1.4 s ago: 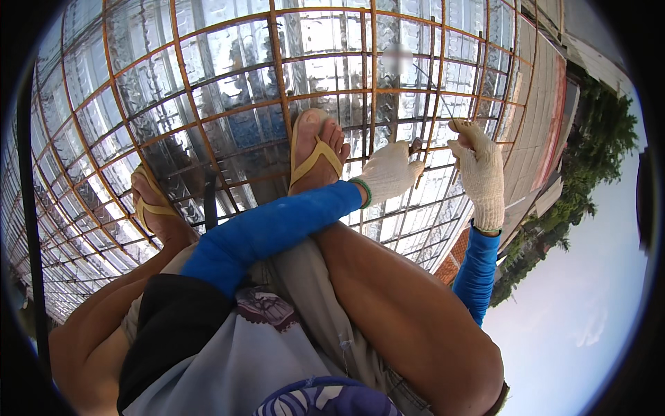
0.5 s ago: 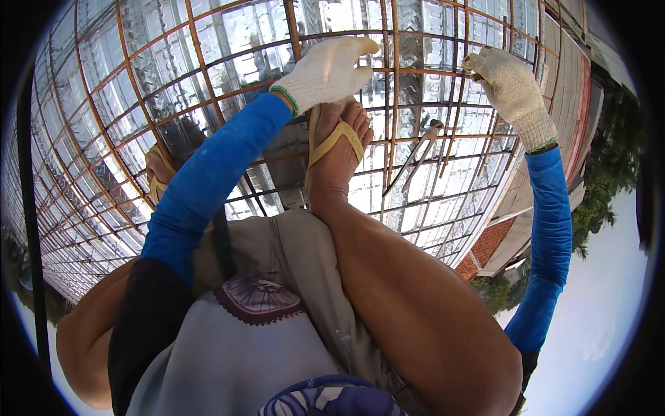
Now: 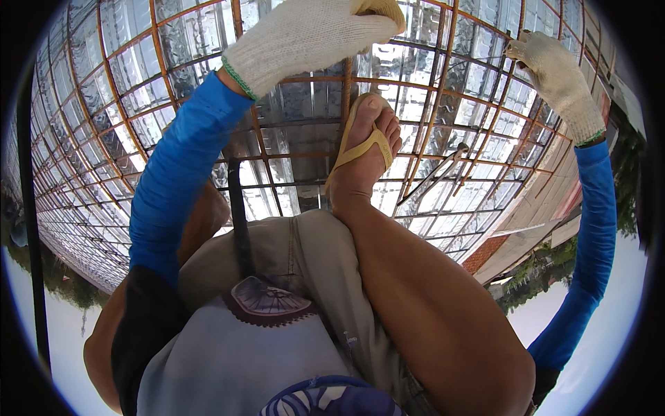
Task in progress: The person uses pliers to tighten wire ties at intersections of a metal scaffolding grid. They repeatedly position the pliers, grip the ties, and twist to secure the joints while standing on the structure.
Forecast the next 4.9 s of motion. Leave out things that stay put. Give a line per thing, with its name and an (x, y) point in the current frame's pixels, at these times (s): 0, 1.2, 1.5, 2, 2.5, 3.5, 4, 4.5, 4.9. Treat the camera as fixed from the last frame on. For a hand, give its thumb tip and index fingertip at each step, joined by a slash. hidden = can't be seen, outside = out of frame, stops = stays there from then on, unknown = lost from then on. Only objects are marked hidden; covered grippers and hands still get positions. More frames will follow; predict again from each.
thin metal tie wire: (462, 33) (479, 82) (474, 101) (453, 100) (442, 97) (418, 117) (434, 106) (436, 84) (444, 89)
left hand: (390, 21)/(385, 9) (415, 123)/(413, 120) (407, 125)/(406, 119) (381, 93)/(411, 95) (384, 89)/(409, 93) (424, 95)/(410, 85) (427, 114)/(428, 110) (419, 91)/(416, 76) (433, 94)/(429, 82)
right hand: (527, 60)/(514, 50) (514, 85)/(509, 73) (500, 121)/(497, 106) (481, 120)/(484, 109) (478, 118)/(474, 118) (425, 143)/(432, 135) (464, 126)/(462, 113) (474, 107)/(470, 97) (481, 115)/(477, 103)

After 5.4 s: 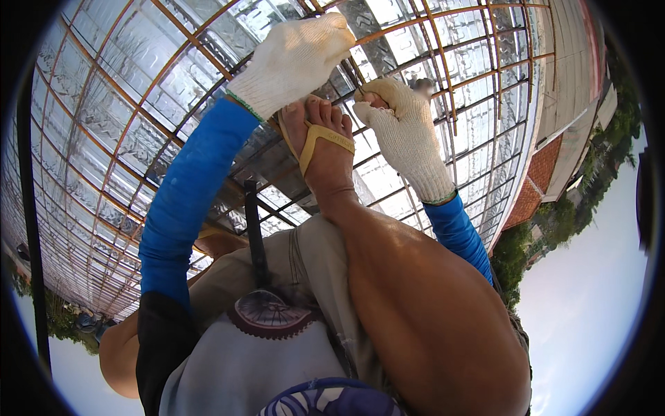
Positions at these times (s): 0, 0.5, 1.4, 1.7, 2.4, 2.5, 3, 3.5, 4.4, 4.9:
long-handled metal pliers: (412, 124) (412, 124) (412, 124) (412, 124) hidden hidden hidden (422, 116) (385, 83) (379, 66)
thin metal tie wire: (355, 75) (334, 66) (351, 44) (347, 49) (348, 41) (352, 42) (351, 45) (356, 40) hidden hidden
left hand: (341, 49)/(345, 39) (360, 31)/(362, 21) (331, 61)/(326, 59) (324, 55)/(324, 45) (335, 19)/(340, 5) (317, 23)/(321, 7) (326, 69)/(320, 57) (404, 142)/(402, 136) (438, 85)/(449, 101) (438, 61)/(456, 62)
right hand: (355, 107)/(359, 94) (290, 103)/(304, 87) (361, 53)/(359, 36) (360, 56)/(361, 45) (339, 58)/(356, 53) (337, 56)/(356, 55) (366, 61)/(371, 67) (416, 142)/(429, 132) (453, 103)/(451, 82) (448, 76)/(436, 50)

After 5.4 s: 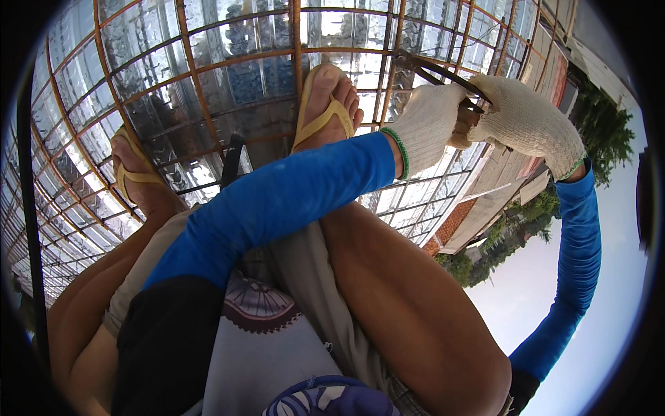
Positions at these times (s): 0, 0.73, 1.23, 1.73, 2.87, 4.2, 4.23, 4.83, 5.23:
long-handled metal pliers: (439, 79) (445, 90) (448, 89) (436, 86) (444, 78) (442, 102) (443, 102) (441, 101) (440, 96)
left hand: (455, 98)/(460, 108) (429, 62)/(429, 75) (415, 52)/(429, 83) (447, 137)/(439, 136) (437, 45)/(448, 72) (425, 63)/(434, 81) (426, 63)/(435, 81) (434, 61)/(434, 73) (429, 52)/(435, 72)
right hand: (481, 124)/(475, 91) (468, 139)/(473, 136) (473, 126)/(484, 120) (463, 131)/(478, 136) (478, 116)/(488, 115) (451, 157)/(468, 120) (452, 158)/(469, 121) (453, 152)/(455, 131) (454, 142)/(463, 121)

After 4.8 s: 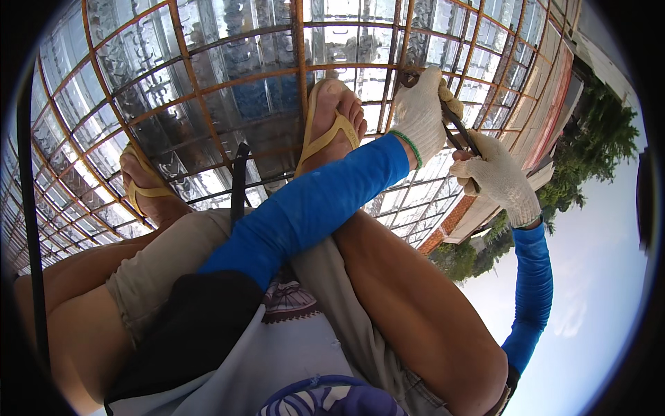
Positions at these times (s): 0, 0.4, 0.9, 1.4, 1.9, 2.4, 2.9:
left hand: (439, 71)/(439, 83) (434, 62)/(440, 83) (427, 57)/(439, 84) (428, 61)/(441, 80) (433, 64)/(444, 83) (435, 64)/(445, 85) (442, 65)/(451, 92)
right hand: (454, 163)/(458, 142) (457, 151)/(466, 130) (456, 158)/(466, 142) (461, 146)/(472, 140) (456, 145)/(472, 124) (450, 160)/(459, 136) (461, 161)/(459, 161)

